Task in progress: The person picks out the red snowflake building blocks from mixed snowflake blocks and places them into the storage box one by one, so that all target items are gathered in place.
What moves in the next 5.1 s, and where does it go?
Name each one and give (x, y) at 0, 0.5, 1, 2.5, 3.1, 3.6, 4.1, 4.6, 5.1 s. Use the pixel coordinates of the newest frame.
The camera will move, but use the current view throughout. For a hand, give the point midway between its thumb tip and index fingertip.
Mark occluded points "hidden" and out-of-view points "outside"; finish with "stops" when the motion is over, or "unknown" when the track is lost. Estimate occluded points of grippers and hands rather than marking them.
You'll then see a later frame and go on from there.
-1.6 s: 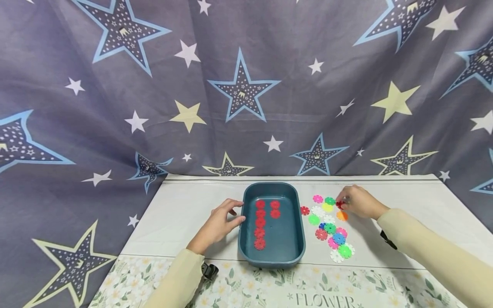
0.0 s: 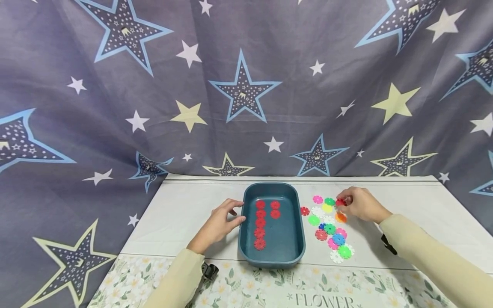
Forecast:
red snowflake block: (340, 202) (307, 204) (279, 225) (275, 223) stops
red snowflake block: (321, 234) (321, 234) (321, 234) (321, 234) (321, 234) (320, 234) (317, 231) (303, 222) (276, 236)
right hand: (331, 204) (298, 207) (273, 227) (276, 223) (315, 220) (313, 237) (308, 232) (295, 224) (270, 238)

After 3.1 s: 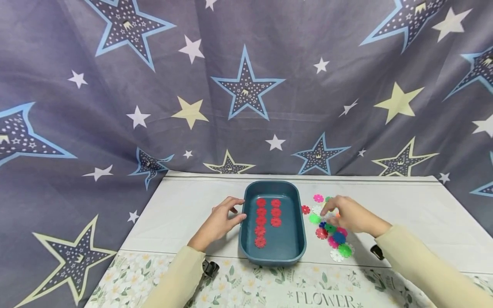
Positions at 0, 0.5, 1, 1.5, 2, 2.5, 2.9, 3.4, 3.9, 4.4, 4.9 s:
red snowflake block: (321, 233) (321, 233) (318, 230) (305, 221) (277, 234) (275, 234) stops
right hand: (317, 219) (314, 236) (309, 231) (297, 222) (271, 236) (271, 232) (270, 235) (296, 197) (298, 209) (302, 207) (289, 213)

